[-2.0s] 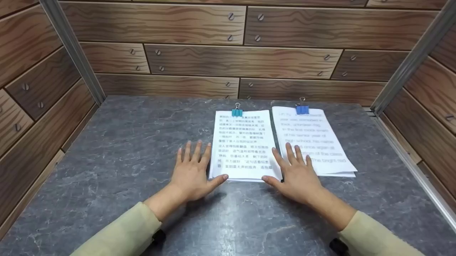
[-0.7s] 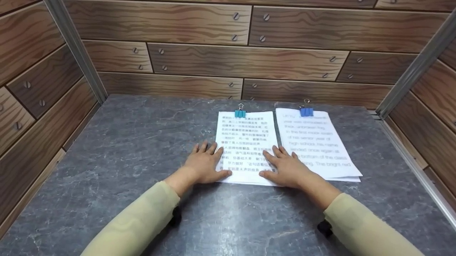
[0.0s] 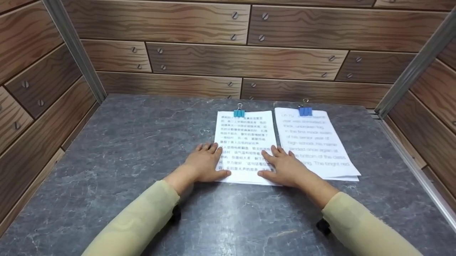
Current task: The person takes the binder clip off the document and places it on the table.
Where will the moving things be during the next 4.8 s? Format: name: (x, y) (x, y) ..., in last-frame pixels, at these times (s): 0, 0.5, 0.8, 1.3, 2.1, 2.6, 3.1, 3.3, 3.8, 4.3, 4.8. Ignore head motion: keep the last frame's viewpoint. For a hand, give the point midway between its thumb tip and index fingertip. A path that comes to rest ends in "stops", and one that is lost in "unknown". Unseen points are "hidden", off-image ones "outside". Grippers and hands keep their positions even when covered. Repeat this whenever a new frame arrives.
Chinese text document: (246, 146) (245, 150) (244, 154) (244, 160) (243, 173) (244, 182) stops
teal binder clip: (239, 113) (238, 115) (237, 118) (236, 123) (235, 133) (235, 139) stops
left hand: (233, 161) (232, 166) (231, 171) (231, 177) (229, 194) (229, 203) stops
right hand: (266, 163) (266, 168) (266, 172) (267, 178) (267, 195) (267, 203) (273, 167) (272, 155) (267, 155) (273, 143) (273, 146)

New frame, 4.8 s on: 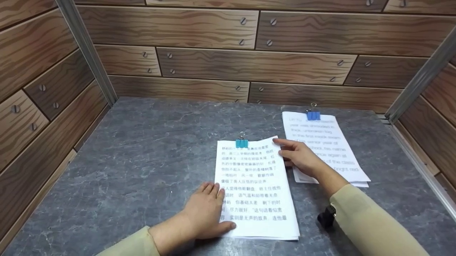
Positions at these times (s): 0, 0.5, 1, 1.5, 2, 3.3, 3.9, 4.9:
Chinese text document: (254, 186) (254, 183) (256, 184) (255, 195) (253, 202) (256, 197) (259, 189) (257, 185)
teal binder clip: (242, 143) (241, 139) (243, 135) (237, 142) (232, 148) (205, 138) (164, 148) (153, 161)
left hand: (236, 208) (236, 207) (235, 167) (238, 136) (239, 141) (210, 133) (171, 141) (161, 152)

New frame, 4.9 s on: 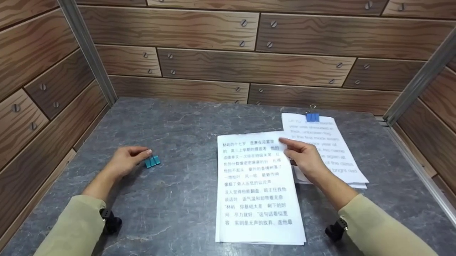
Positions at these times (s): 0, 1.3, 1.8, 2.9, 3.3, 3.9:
Chinese text document: (256, 186) (253, 177) (252, 177) (252, 179) (252, 179) (244, 174)
left hand: (160, 153) (173, 142) (217, 168) (240, 204) (239, 205) (232, 199)
right hand: (287, 148) (282, 142) (281, 141) (282, 207) (282, 210) (274, 204)

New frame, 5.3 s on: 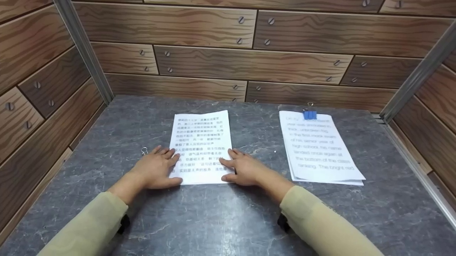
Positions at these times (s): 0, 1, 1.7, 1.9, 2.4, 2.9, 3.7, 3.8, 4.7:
English text document: (318, 146) (318, 146) (318, 146) (318, 146) (318, 147) (317, 147) (298, 157) (295, 159) (278, 170)
blue binder clip: (310, 114) (310, 114) (310, 114) (310, 114) (310, 114) (310, 114) (294, 122) (291, 123) (277, 131)
left hand: (189, 169) (188, 169) (224, 163) (257, 168) (302, 182) (303, 188) (281, 202) (278, 205) (255, 219)
right hand: (228, 171) (227, 170) (293, 157) (317, 159) (337, 168) (336, 172) (319, 184) (316, 185) (300, 199)

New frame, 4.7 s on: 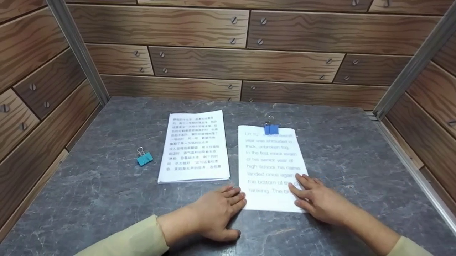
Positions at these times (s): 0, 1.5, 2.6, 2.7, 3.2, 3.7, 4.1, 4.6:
English text document: (272, 167) (266, 174) (265, 173) (265, 173) (266, 173) (265, 173) (267, 174) (273, 177)
left hand: (250, 215) (251, 161) (250, 149) (251, 148) (251, 140) (246, 139) (246, 138) (250, 138)
right hand: (295, 196) (289, 203) (288, 203) (288, 203) (289, 203) (289, 203) (290, 200) (302, 151)

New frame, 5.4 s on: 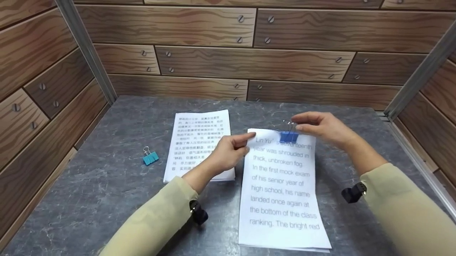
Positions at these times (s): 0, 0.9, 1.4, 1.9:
blue binder clip: (289, 137) (289, 135) (289, 131) (305, 126)
left hand: (259, 144) (258, 144) (257, 144) (250, 144)
right hand: (299, 127) (291, 126) (292, 123) (309, 118)

